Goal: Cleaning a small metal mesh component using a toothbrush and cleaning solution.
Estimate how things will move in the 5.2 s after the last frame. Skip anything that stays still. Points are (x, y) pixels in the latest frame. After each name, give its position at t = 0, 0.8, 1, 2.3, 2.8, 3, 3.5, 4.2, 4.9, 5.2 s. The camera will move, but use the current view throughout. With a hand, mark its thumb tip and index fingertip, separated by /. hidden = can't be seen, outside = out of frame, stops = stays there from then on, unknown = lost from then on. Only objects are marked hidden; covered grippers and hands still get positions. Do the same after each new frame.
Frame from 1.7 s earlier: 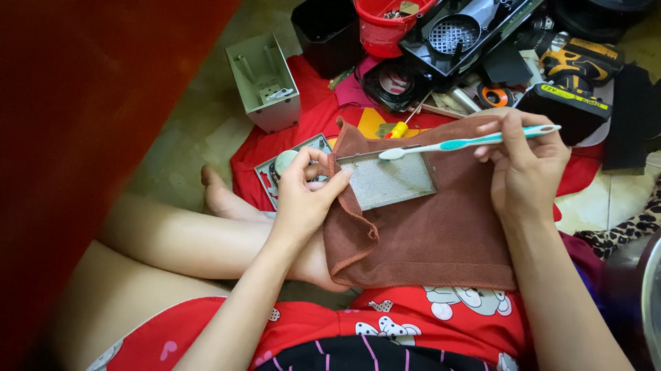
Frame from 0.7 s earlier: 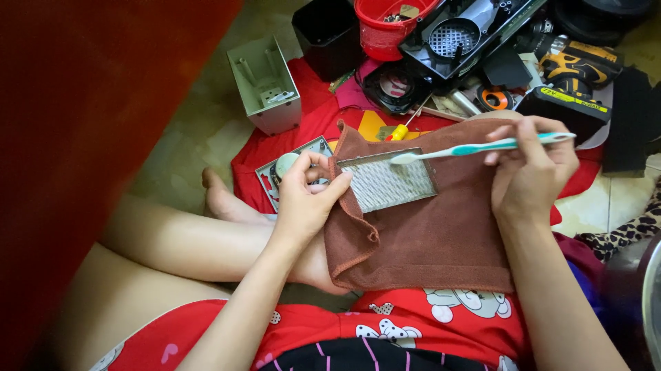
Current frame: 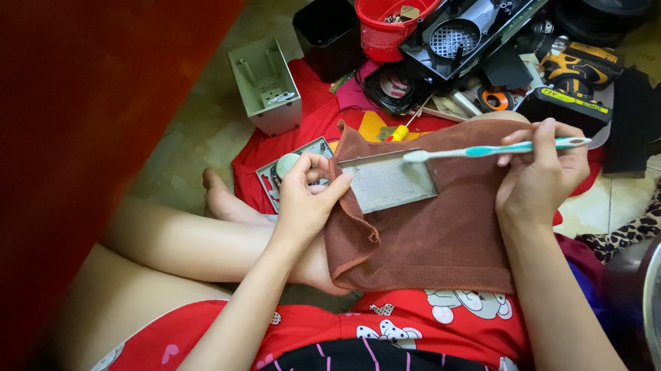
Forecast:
white and teal toothbrush: (497, 149) (498, 153) (502, 154) (446, 167) (454, 149) (446, 155) (443, 152) (458, 148) (444, 168) (448, 170)
right hand: (550, 119)/(550, 124) (553, 120)/(552, 126) (561, 121)/(556, 127) (481, 136)/(478, 135) (491, 129)/(486, 132) (482, 134)/(477, 134) (480, 135)/(474, 137) (497, 125)/(490, 130) (481, 138)/(473, 147) (486, 137)/(478, 148)

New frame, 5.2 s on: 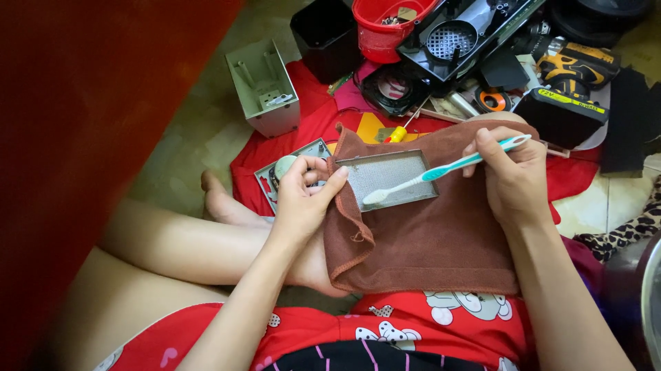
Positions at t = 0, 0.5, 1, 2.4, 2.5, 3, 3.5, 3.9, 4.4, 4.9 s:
white and teal toothbrush: (447, 168) (439, 152) (440, 173) (466, 147) (468, 148) (474, 161) (474, 165) (477, 152) (466, 157) (450, 169)
rectangular metal mesh grille: (387, 180) (386, 179) (387, 181) (389, 173) (388, 173) (388, 173) (387, 173) (388, 171) (377, 174) (374, 177)
left hand: (341, 176)/(330, 172) (341, 175)/(330, 171) (342, 178)/(329, 172) (331, 173)/(322, 168) (332, 173)/(322, 167) (332, 173)/(322, 167) (331, 173)/(322, 166) (327, 173)/(316, 167) (308, 166)/(303, 164) (326, 167)/(323, 160)
right hand: (484, 135)/(477, 146) (475, 135)/(467, 138) (475, 144)/(465, 152) (520, 115)/(495, 136) (523, 115)/(499, 138) (530, 116)/(507, 148) (525, 119)/(507, 150) (539, 115)/(515, 145) (529, 114)/(499, 148) (484, 133)/(473, 152)

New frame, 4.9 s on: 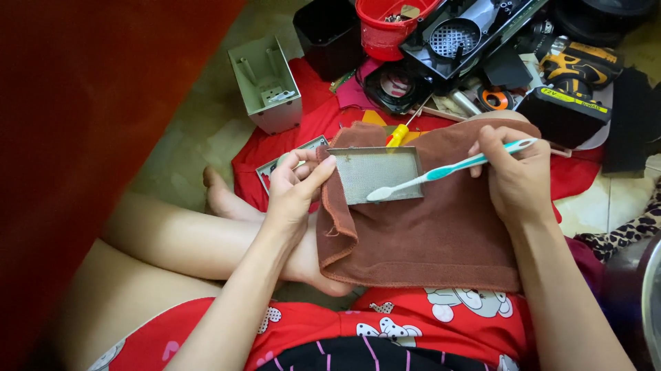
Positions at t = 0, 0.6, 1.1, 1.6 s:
white and teal toothbrush: (451, 168) (437, 163) (432, 159) (431, 149)
right hand: (486, 131)/(475, 151) (463, 154)/(463, 148) (459, 154)/(455, 149) (460, 146)/(456, 139)

